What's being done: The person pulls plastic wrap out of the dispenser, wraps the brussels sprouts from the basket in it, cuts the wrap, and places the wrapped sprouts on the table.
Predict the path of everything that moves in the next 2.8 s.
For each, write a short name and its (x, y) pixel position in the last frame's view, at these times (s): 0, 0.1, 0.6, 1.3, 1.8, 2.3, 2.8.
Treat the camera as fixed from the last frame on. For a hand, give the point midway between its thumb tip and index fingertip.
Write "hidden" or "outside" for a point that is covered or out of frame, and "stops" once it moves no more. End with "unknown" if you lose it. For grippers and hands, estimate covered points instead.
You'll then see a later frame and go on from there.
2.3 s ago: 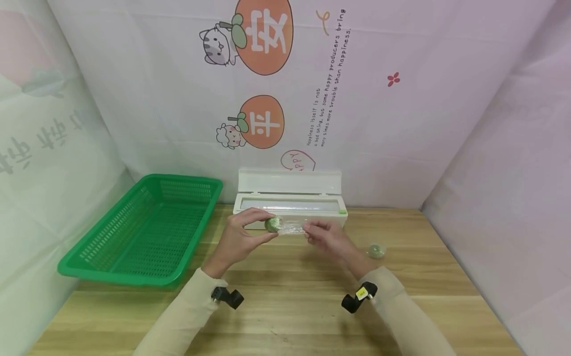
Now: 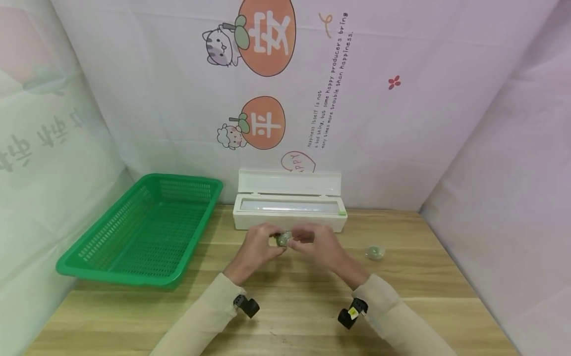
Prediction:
brussels sprout in plastic wrap: (285, 239) (286, 240) (289, 237) (292, 238) (301, 244) (339, 258) (364, 265)
left hand: (291, 242) (293, 242) (293, 237) (293, 240) (305, 245) (344, 259) (369, 267)
right hand: (294, 238) (292, 240) (295, 239) (297, 240) (307, 245) (346, 260) (371, 269)

